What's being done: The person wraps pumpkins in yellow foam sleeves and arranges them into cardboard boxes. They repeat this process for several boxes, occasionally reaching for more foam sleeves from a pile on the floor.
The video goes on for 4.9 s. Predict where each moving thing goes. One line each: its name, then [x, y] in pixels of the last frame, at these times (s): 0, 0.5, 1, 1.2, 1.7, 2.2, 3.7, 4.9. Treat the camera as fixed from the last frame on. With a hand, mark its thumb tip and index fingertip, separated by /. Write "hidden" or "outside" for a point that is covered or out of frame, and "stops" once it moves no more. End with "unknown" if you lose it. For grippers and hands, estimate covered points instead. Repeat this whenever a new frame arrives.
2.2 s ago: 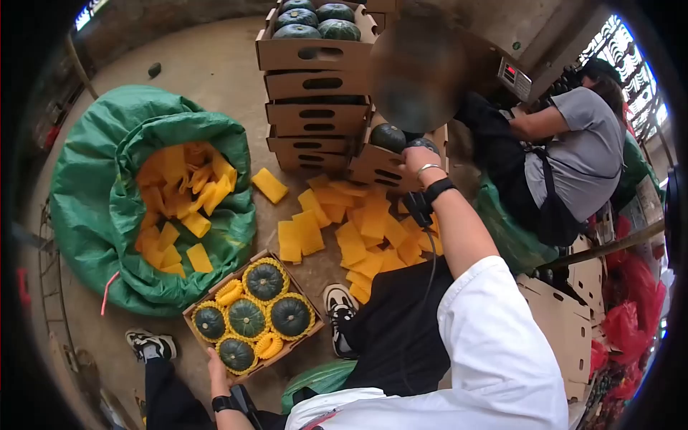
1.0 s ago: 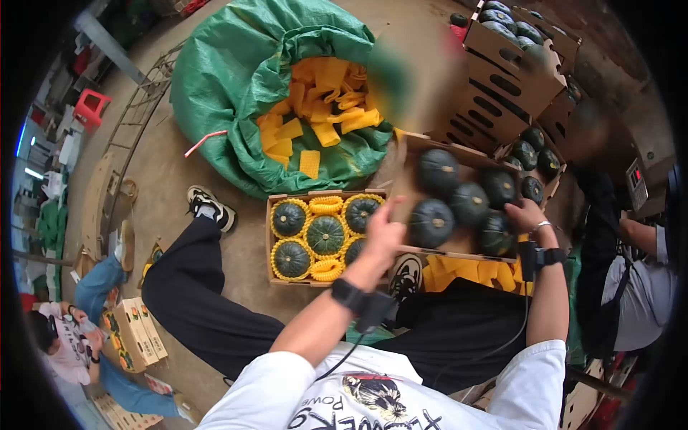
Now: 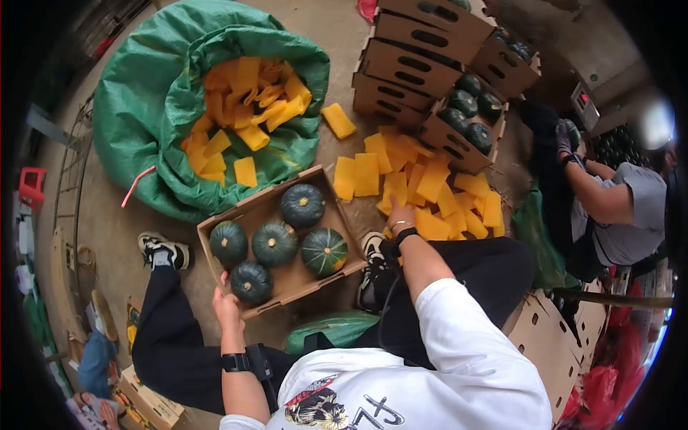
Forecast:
green pumpkin with pale ribs: [275, 244] [275, 244] [275, 244] [275, 244] [269, 244] [274, 276] [274, 239] [269, 248]
yellow foam sleeve: [394, 191] [341, 244] [299, 346] [313, 336] [227, 285] [240, 291] [276, 235] [267, 250]
yellow foam sleeve: hidden hidden hidden hidden hidden hidden [365, 167] [279, 295]
left hand: [239, 299]/[230, 271] [282, 305]/[254, 264] [289, 324]/[289, 309] [297, 332]/[298, 323] [224, 284]/[222, 271] [268, 300]/[247, 267] [290, 263]/[272, 214] [278, 313]/[282, 290]
right hand: [394, 210]/[397, 195] [351, 259]/[347, 230] [307, 330]/[306, 316] [303, 321]/[296, 311] [269, 270]/[253, 252] [269, 261]/[265, 254] [365, 170]/[358, 159] [296, 281]/[291, 273]

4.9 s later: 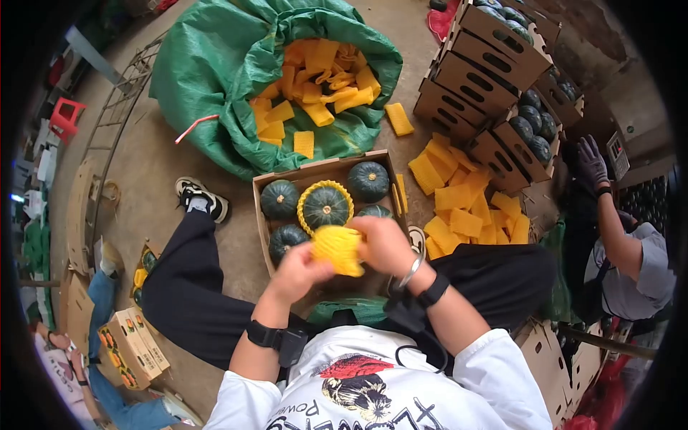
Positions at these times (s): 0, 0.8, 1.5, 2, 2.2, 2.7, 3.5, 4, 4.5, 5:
dark green pumpkin: [368, 181] [354, 254] [354, 260] [351, 253] [355, 267] [373, 183] [364, 181] stops
yellow foam sleeve: [338, 249] [334, 237] [332, 240] [352, 254] [356, 271] [384, 187] [360, 181] [367, 183] stops
yellow foam sleeve: [401, 193] [401, 193] [401, 193] [401, 193] [401, 193] [401, 193] [401, 193] [399, 189] [397, 196] [353, 301]
left hand: [333, 265]/[339, 247] [356, 259]/[343, 224] [362, 276]/[341, 234] [353, 265]/[335, 223] [347, 273]/[339, 234] [393, 198]/[371, 159] [347, 222]/[337, 181] [321, 204]/[317, 179] [374, 245]/[346, 190] [352, 300]/[349, 282]
right hand: [354, 241]/[350, 233] [360, 239]/[354, 227] [376, 250]/[371, 240] [384, 233]/[382, 226] [386, 242]/[371, 234] [404, 200]/[414, 182] [360, 201]/[354, 168] [405, 194]/[400, 177] [402, 177]/[394, 161] [370, 292]/[360, 284]

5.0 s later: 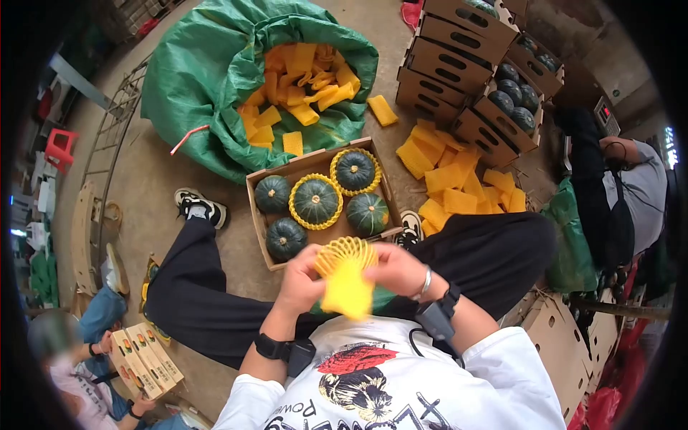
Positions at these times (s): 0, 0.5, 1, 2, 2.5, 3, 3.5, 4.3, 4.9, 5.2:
striped green pumpkin: [368, 214] [365, 209] [360, 269] [370, 239] [373, 208] stops
yellow foam sleeve: [346, 276] [303, 229] [337, 244] [377, 244] [377, 208] [370, 210] stops
yellow foam sleeve: hidden hidden hidden hidden hidden [445, 164] [343, 259] [318, 247] [231, 222] [225, 235]
left hand: [345, 276]/[340, 259] [297, 227]/[295, 216] [353, 278]/[354, 232] [378, 255]/[372, 209] [391, 220]/[377, 188] [363, 239]/[360, 228] [342, 253]/[332, 206] [318, 263]/[318, 247] [238, 227]/[231, 213] [231, 233]/[227, 224]
right hand: [361, 266]/[352, 261] [359, 229]/[358, 193] [390, 217]/[381, 216] [403, 206]/[396, 197] [396, 220]/[398, 216] [436, 176]/[433, 173] [350, 248]/[330, 217] [327, 237]/[325, 229] [272, 186]/[278, 169] [267, 219]/[256, 189]

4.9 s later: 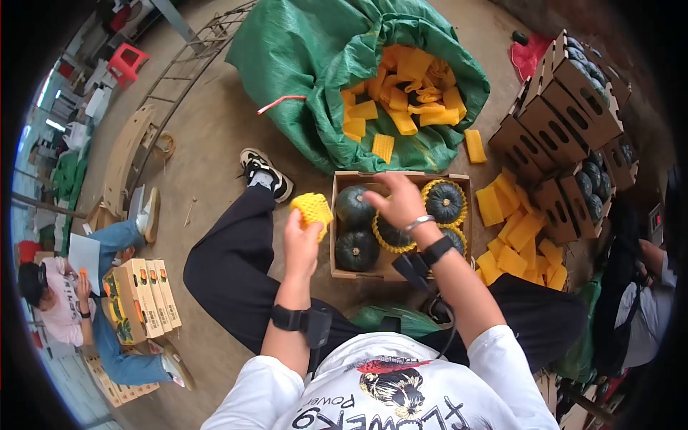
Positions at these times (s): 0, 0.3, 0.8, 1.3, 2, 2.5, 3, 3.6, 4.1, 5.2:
green pumpkin: [355, 205] [353, 200] [371, 241] [392, 284] [376, 260] [364, 199] [358, 199] stops
dark green pumpkin: [356, 249] [356, 249] [356, 249] [356, 249] [356, 249] [356, 249] [356, 249] [356, 249] [356, 249] [365, 275]
yellow foam sleeve: [311, 212] [302, 225] [339, 239] [392, 248] [385, 260] [369, 198] [358, 200] stops
yellow foam sleeve: hidden hidden hidden hidden hidden hidden [487, 215] [359, 310] [369, 283] [366, 277]
left hand: [320, 222]/[315, 204] [313, 228]/[311, 216] [357, 257]/[349, 222] [382, 304]/[398, 253] [388, 292]/[397, 239] [373, 218]/[382, 185] [330, 212]/[323, 191] [374, 289]/[371, 275] [365, 308]/[372, 287] [366, 290]/[350, 252]
right hand: [369, 194]/[379, 178] [347, 220]/[346, 187] [369, 272]/[380, 218] [399, 259]/[381, 250] [397, 230]/[373, 228] [385, 218]/[395, 200] [483, 213]/[483, 206] [381, 310]/[372, 297] [378, 272]/[376, 262] [403, 265]/[401, 255]

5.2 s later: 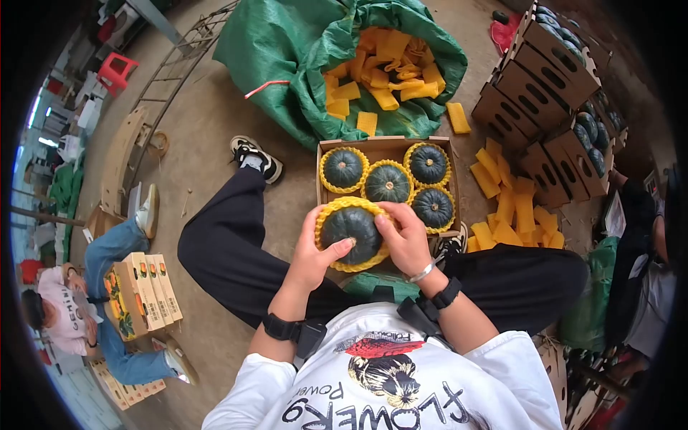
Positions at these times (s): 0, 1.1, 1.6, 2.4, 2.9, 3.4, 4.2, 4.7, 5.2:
dark green pumpkin: [350, 233] [348, 216] [350, 207] [347, 212] stops
yellow foam sleeve: [351, 233] [351, 215] [352, 207] [347, 213] stops
yellow foam sleeve: hidden hidden hidden [495, 233] [419, 247] [426, 229] [392, 222] [400, 222] [390, 225]
yellow foam sleeve: hidden hidden hidden hidden hidden hidden hidden [470, 235] [387, 280]
left hand: [349, 240]/[332, 206] [358, 238]/[357, 196] [365, 224]/[355, 184] [343, 186]/[332, 160] [410, 231]/[407, 173] [400, 258]/[395, 240] [405, 231]/[404, 202] [397, 230]/[391, 220] [407, 251]/[415, 232]
right hand: [384, 215]/[383, 207] [358, 183]/[340, 160] [373, 199]/[360, 178] [474, 240]/[477, 227] [433, 227]/[422, 213] [440, 204]/[433, 195] [403, 223]/[401, 212] [473, 225]/[475, 223] [410, 273]/[404, 257]

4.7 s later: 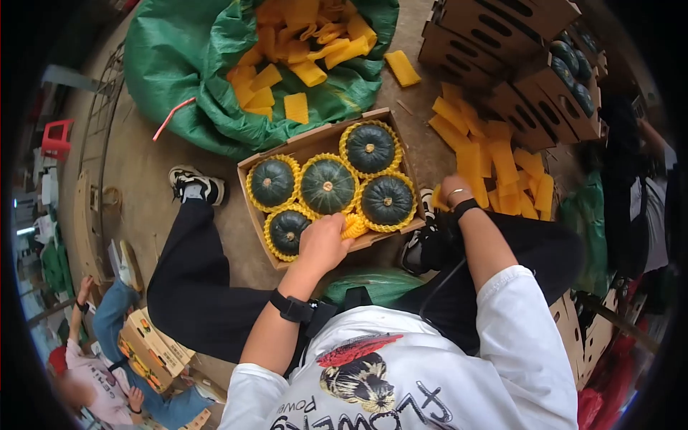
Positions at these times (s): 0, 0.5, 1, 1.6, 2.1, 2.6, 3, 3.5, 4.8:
yellow foam sleeve: [445, 197] [354, 294] [344, 236] [321, 199] [315, 145] [329, 153] [323, 149] [310, 147] hidden
cardboard box of green pumpkins: [563, 86] [563, 86] [563, 86] [563, 86] [563, 86] [563, 86] [563, 86] [563, 86] [443, 116]
left hand: [350, 240]/[340, 232] [355, 287]/[361, 258] [329, 254]/[321, 251] [291, 201]/[296, 185] [301, 141]/[295, 131] [314, 157]/[315, 147] [310, 148]/[311, 139] [241, 176]/[256, 176] [413, 141]/[404, 97]
right hand: [445, 192]/[448, 187] [367, 304]/[359, 284] [374, 237]/[371, 228] [330, 218]/[337, 185] [307, 187]/[326, 162] [317, 198]/[324, 165] [362, 162]/[366, 138] [506, 80]/[507, 81] [551, 156]/[547, 156]

